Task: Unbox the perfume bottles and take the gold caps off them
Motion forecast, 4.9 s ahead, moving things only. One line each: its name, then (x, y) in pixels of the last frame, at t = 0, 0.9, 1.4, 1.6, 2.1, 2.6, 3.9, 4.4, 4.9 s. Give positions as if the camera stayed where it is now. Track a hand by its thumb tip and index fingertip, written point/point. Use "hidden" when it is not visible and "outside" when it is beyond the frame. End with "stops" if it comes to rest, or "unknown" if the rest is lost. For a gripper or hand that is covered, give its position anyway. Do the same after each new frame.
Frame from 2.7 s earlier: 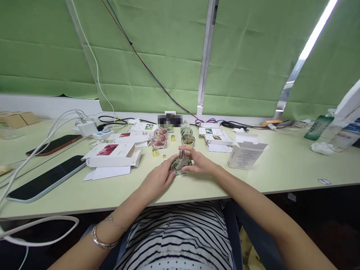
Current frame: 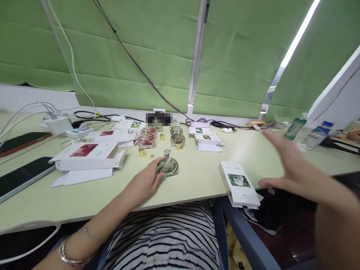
round green perfume bottle with silver cap: (168, 167) (166, 173) (192, 135) (199, 143) hidden hidden hidden hidden hidden
white perfume box with green and white flower picture: (238, 184) (224, 187) (199, 163) (199, 164) (200, 167) (204, 163) (203, 164) stops
left hand: (163, 175)/(162, 162) (164, 177)/(165, 168) (191, 137)/(190, 132) (198, 143)/(195, 139) (204, 155)/(201, 155) (199, 151)/(201, 150) (193, 163)/(196, 147) (193, 156)/(191, 138) (192, 157)/(197, 156)

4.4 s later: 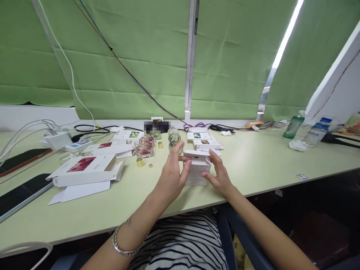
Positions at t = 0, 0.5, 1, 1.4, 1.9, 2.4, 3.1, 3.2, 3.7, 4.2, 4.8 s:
white perfume box with green and white flower picture: (197, 170) (197, 172) (211, 162) (235, 158) (248, 158) (256, 158) stops
white perfume box with yellow flower picture: (207, 143) (207, 143) (207, 143) (207, 143) (207, 143) (207, 143) (204, 132) (188, 149) (170, 185) (170, 188) (168, 185)
left hand: (189, 161)/(186, 143) (188, 162)/(193, 161) (174, 187)/(178, 175) (160, 198)/(166, 189) (160, 198)/(166, 189) (160, 198)/(166, 189) (159, 198)/(163, 182) (159, 196)/(156, 171) (160, 201)/(160, 180) (159, 202)/(159, 178) (158, 196)/(155, 174)
right hand: (204, 174)/(209, 153) (209, 162)/(203, 159) (220, 158)/(218, 154) (243, 153)/(244, 149) (254, 153)/(255, 149) (238, 141)/(241, 133) (216, 134)/(216, 131) (205, 144)/(204, 141) (196, 168)/(192, 163) (194, 174)/(188, 170) (189, 177)/(184, 171)

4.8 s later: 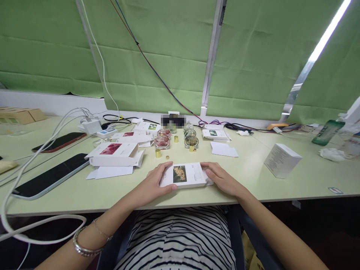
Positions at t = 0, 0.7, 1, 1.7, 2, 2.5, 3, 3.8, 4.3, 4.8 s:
right hand: (206, 171)/(200, 165) (206, 185)/(202, 163) (205, 185)/(202, 172) (203, 187)/(205, 176) (203, 186)/(206, 176) (203, 185)/(206, 176) (204, 184)/(206, 176) (204, 186)/(204, 173) (204, 187)/(203, 164) (204, 183)/(202, 164)

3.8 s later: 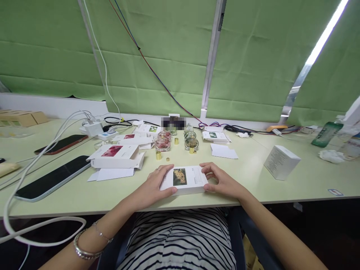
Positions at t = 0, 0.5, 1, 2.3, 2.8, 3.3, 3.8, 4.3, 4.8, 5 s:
white perfume box with yellow flower picture: (184, 178) (184, 178) (184, 178) (181, 176) (192, 178) (200, 165) (255, 151) stops
plain white cardboard insert: (224, 151) (224, 151) (224, 151) (224, 151) (224, 151) (224, 151) (224, 151) (220, 150) (191, 179) (192, 182)
left hand: (176, 187)/(175, 166) (176, 187)/(174, 166) (176, 187)/(174, 166) (177, 185)/(174, 166) (179, 191)/(182, 173) (179, 190)/(179, 175) (177, 189)/(179, 172) (177, 188)/(179, 173) (178, 192)/(180, 172) (180, 196)/(181, 176)
right hand: (205, 188)/(204, 175) (204, 189)/(203, 166) (205, 184)/(203, 166) (197, 195)/(189, 178) (203, 186)/(189, 176) (208, 172)/(212, 164) (250, 156)/(276, 146) (225, 155)/(226, 145) (207, 192)/(197, 182) (205, 193)/(199, 168)

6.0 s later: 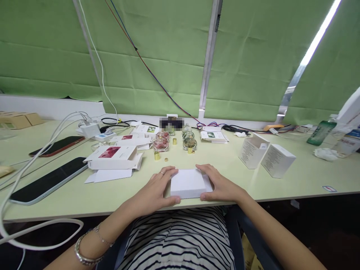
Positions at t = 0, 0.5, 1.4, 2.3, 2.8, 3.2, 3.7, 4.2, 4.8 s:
white perfume box with yellow flower picture: (254, 151) (254, 151) (254, 151) (254, 151) (254, 151) (253, 152) (214, 127) (187, 165) (179, 168)
plain white cardboard insert: (190, 183) (189, 184) (187, 184) (187, 186) (209, 168) (187, 163) (195, 170) (205, 164) (201, 164)
left hand: (178, 198)/(178, 172) (178, 198)/(177, 171) (178, 199)/(177, 170) (178, 202)/(177, 172) (223, 163)/(222, 144) (256, 137)/(265, 134) (210, 109)/(216, 104) (185, 145)/(181, 153) (182, 161)/(186, 145)
right hand: (201, 200)/(196, 167) (202, 198)/(197, 165) (204, 181)/(199, 166) (203, 201)/(196, 171) (206, 177)/(208, 161) (205, 179)/(206, 167) (205, 181)/(204, 164) (206, 174)/(210, 161) (206, 174)/(210, 161)

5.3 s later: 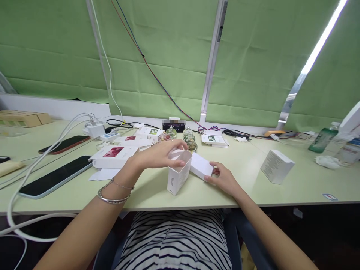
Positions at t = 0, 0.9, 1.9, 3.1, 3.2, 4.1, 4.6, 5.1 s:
white perfume box with yellow flower picture: (179, 173) (179, 179) (192, 187) (193, 184) (193, 184) (219, 160) (237, 154) (245, 155)
plain white cardboard insert: (201, 167) (202, 166) (188, 150) (189, 153) (194, 158) (223, 154) hidden hidden
left hand: (186, 163)/(188, 150) (176, 185)/(188, 155) (202, 181)/(204, 160) (196, 171)/(192, 136) (197, 174)/(197, 142) (189, 168)/(190, 150) (180, 185)/(183, 171) (180, 186)/(182, 174)
right hand: (206, 177)/(210, 164) (205, 177)/(210, 164) (196, 169)/(199, 152) (201, 173)/(199, 156) (204, 173)/(202, 155) (212, 171)/(222, 154) (244, 155)/(244, 155) (249, 155)/(257, 147)

